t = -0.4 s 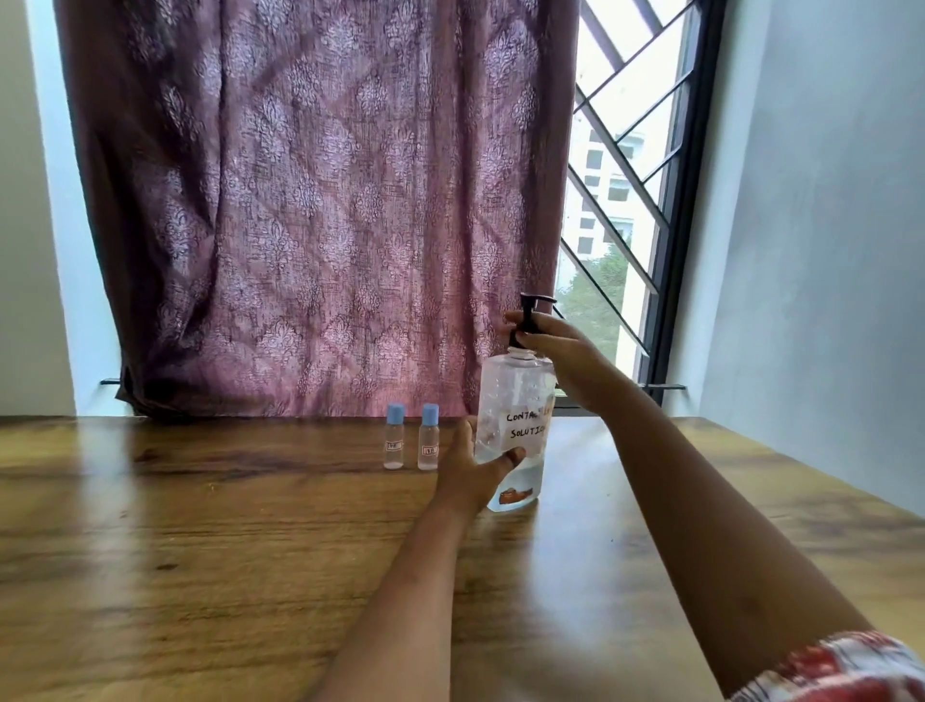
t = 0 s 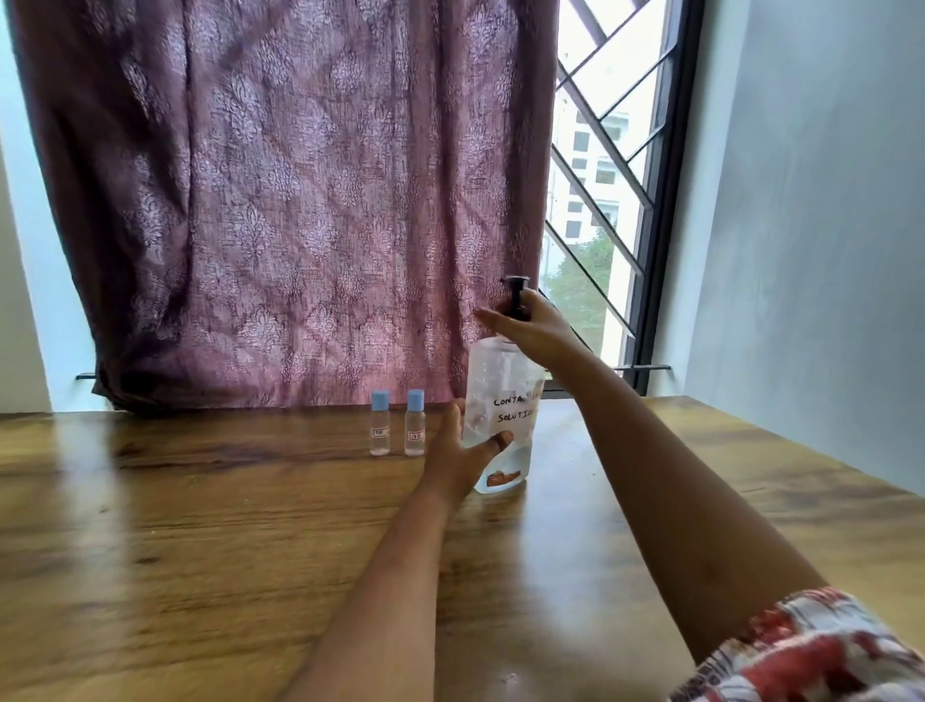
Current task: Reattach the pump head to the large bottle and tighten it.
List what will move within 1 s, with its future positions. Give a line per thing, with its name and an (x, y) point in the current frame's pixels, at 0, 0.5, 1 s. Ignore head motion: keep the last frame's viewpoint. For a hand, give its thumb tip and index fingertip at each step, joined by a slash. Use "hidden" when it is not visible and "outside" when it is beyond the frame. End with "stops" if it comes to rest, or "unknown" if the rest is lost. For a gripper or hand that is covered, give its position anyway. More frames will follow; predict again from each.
left hand: (510, 433)/(481, 400) (512, 428)/(491, 402) (452, 447)/(464, 419)
right hand: (475, 314)/(490, 310) (496, 334)/(506, 307) (502, 432)/(518, 395)

